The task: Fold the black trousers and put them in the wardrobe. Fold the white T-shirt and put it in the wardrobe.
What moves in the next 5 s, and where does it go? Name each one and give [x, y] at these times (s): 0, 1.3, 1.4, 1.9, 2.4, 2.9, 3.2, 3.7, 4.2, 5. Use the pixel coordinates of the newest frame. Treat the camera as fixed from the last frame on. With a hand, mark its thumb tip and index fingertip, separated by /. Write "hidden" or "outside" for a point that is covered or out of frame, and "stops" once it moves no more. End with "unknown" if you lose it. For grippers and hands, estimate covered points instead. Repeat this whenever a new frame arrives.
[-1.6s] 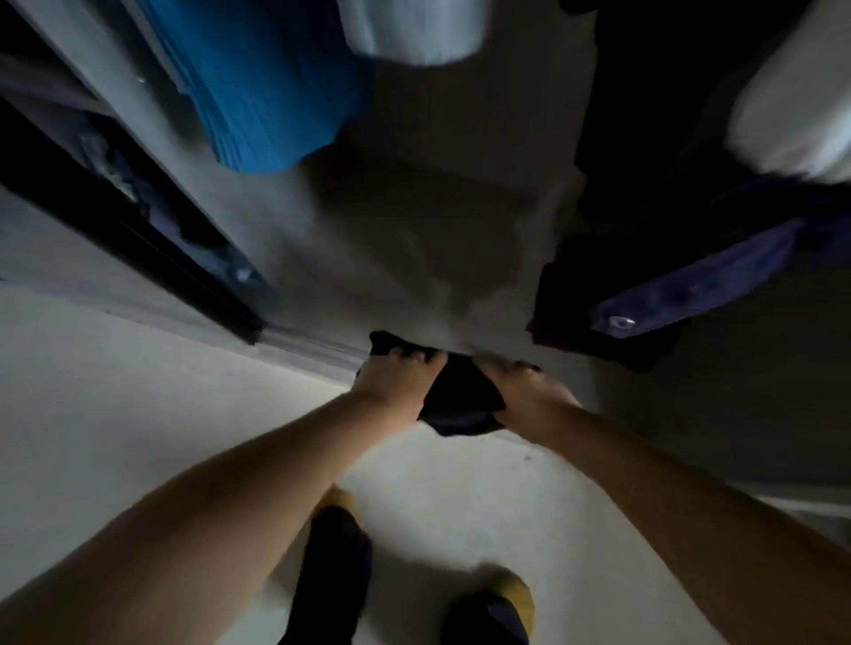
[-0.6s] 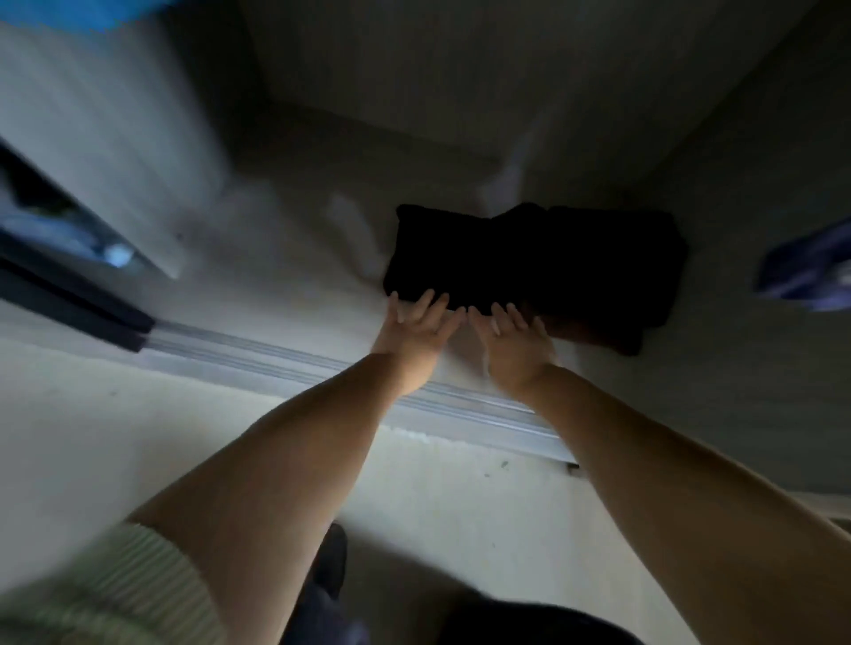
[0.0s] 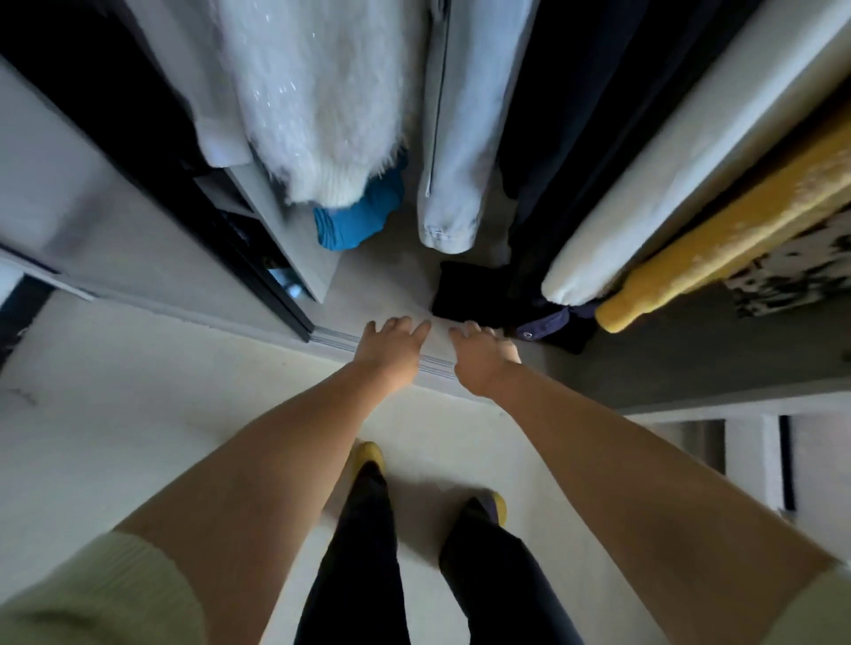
left hand: [411, 352]/[424, 315] outside outside outside outside outside outside outside outside outside
right hand: [470, 361]/[456, 331] outside outside outside outside outside outside outside outside outside

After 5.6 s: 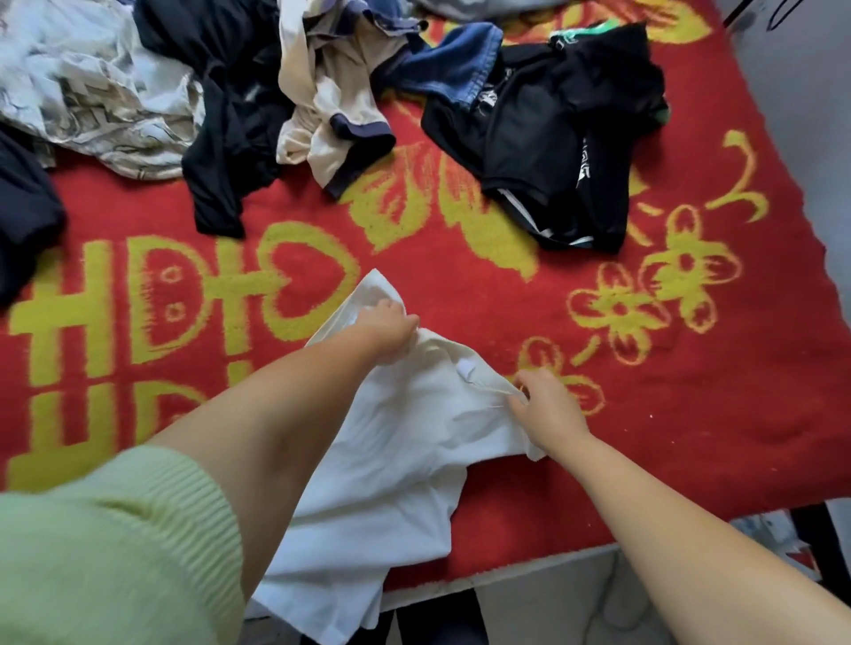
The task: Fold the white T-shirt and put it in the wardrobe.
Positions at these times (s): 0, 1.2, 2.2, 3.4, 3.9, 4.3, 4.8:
white T-shirt: [392, 446] [196, 322] outside hidden [315, 354] [352, 481] [344, 382]

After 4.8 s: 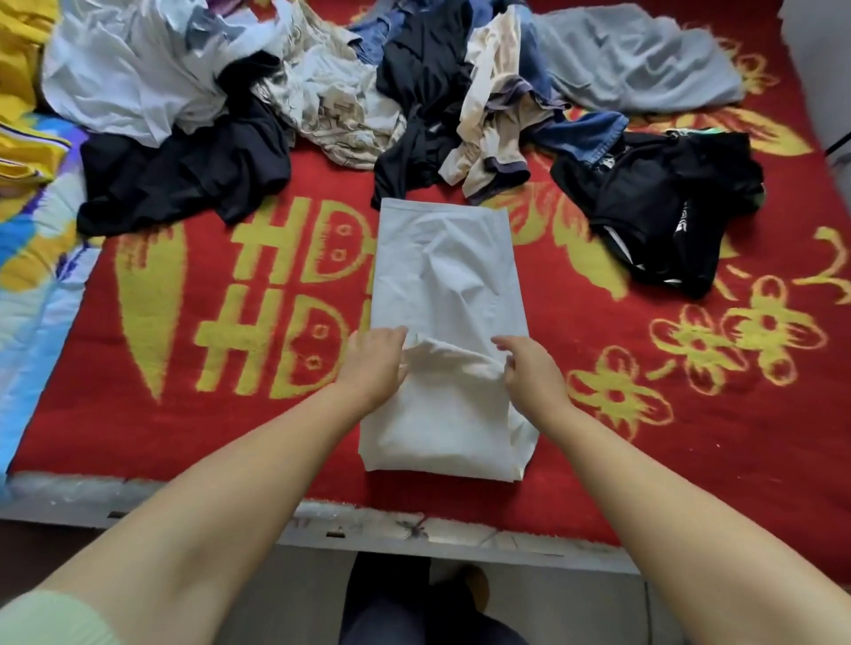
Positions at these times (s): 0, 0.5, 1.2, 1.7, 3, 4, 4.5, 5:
white T-shirt: [445, 346] [450, 336] [448, 330] [450, 335] [446, 357] [439, 382] [441, 331] [441, 331]
left hand: [406, 363]/[402, 333] [415, 462]/[408, 390] [382, 388]/[385, 375] [384, 421]/[375, 426] [394, 333]/[387, 309] [370, 391]/[370, 394] [399, 294]/[391, 267] [389, 311]/[384, 283]
right hand: [515, 361]/[495, 340] [471, 475]/[452, 415] [500, 351]/[497, 348] [474, 485]/[454, 427] [493, 350]/[496, 318] [509, 398]/[472, 394] [479, 308]/[481, 283] [504, 314]/[515, 293]

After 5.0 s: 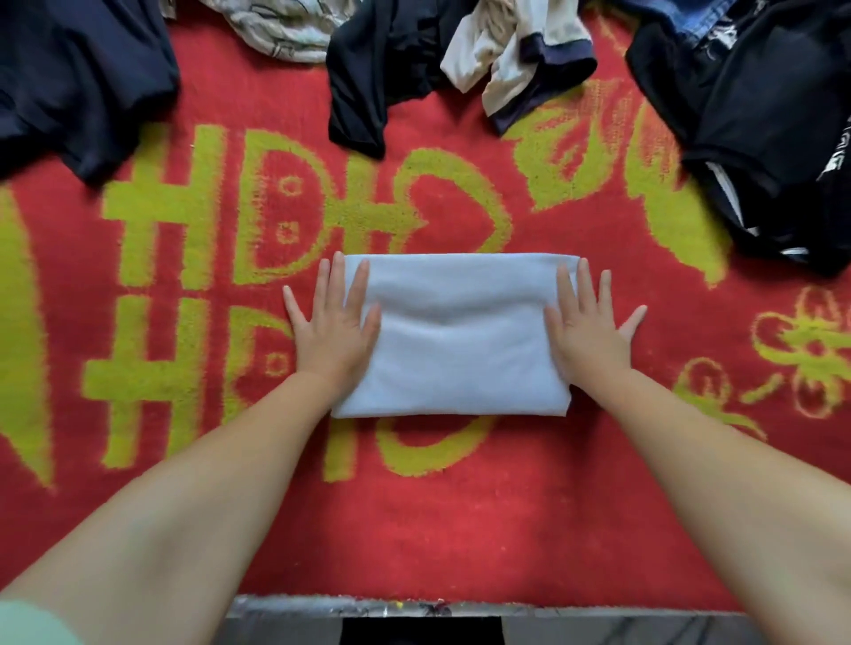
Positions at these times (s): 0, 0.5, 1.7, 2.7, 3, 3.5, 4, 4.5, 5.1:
white T-shirt: [455, 335] [460, 329] outside hidden outside outside outside outside outside
left hand: [374, 309]/[362, 263] [385, 405]/[413, 359] outside outside outside outside outside outside outside
right hand: [548, 304]/[563, 266] [487, 401]/[457, 334] outside outside outside outside outside outside outside

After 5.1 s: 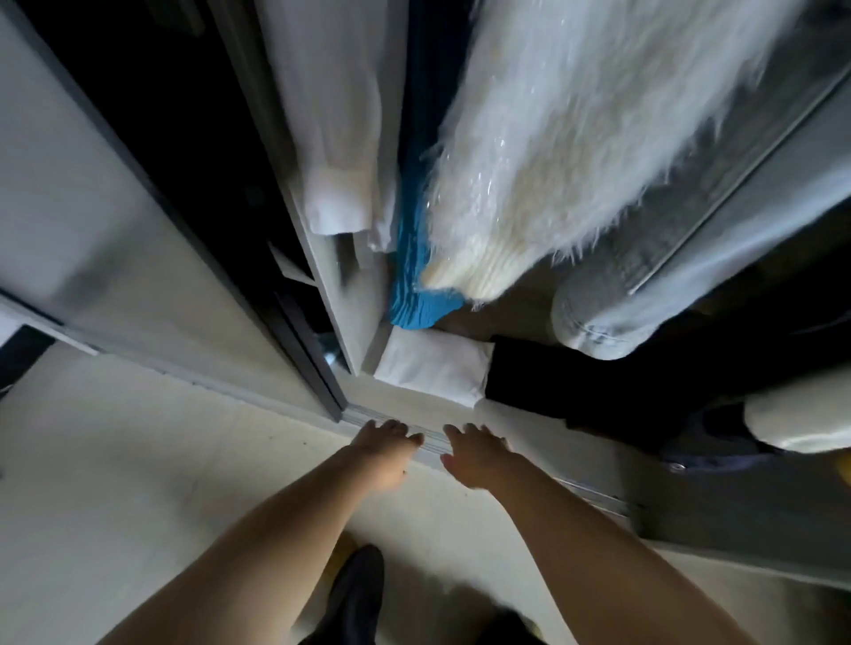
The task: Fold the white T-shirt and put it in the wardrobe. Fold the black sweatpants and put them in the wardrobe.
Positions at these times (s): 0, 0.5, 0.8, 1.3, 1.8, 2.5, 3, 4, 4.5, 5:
left hand: [400, 462]/[419, 425] [399, 508]/[425, 469] outside unknown
right hand: [444, 448]/[452, 428] [531, 531]/[535, 501] outside unknown

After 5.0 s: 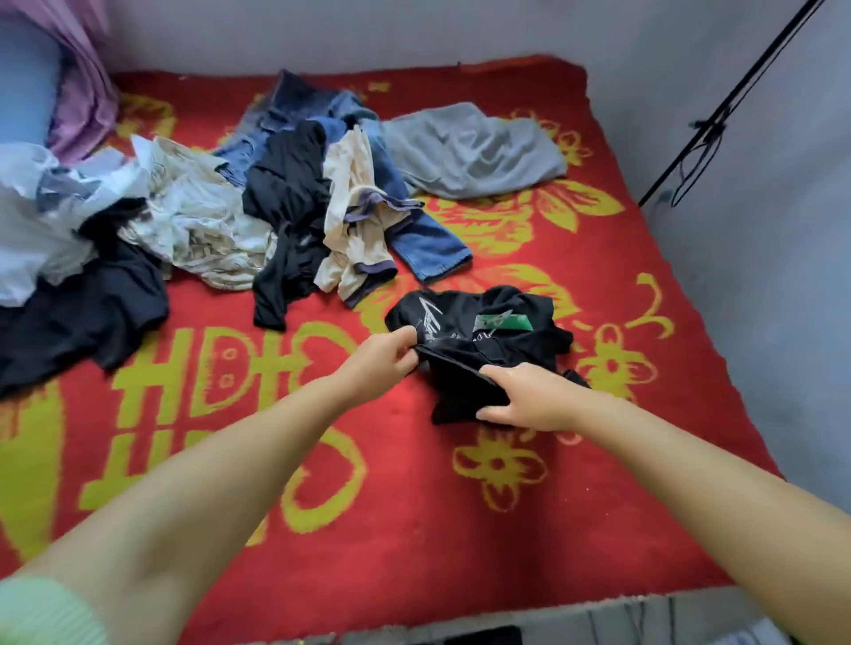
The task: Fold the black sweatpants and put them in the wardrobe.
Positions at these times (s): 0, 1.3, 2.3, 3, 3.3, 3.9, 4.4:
black sweatpants with green and white print: [479, 348] [478, 316] [474, 301] [540, 306] [564, 242] [465, 340] [342, 303]
left hand: [409, 353]/[405, 357] outside/[250, 27] unknown
right hand: [474, 410]/[482, 391] [750, 28]/[750, 45] outside outside outside outside [464, 258]/[469, 257]

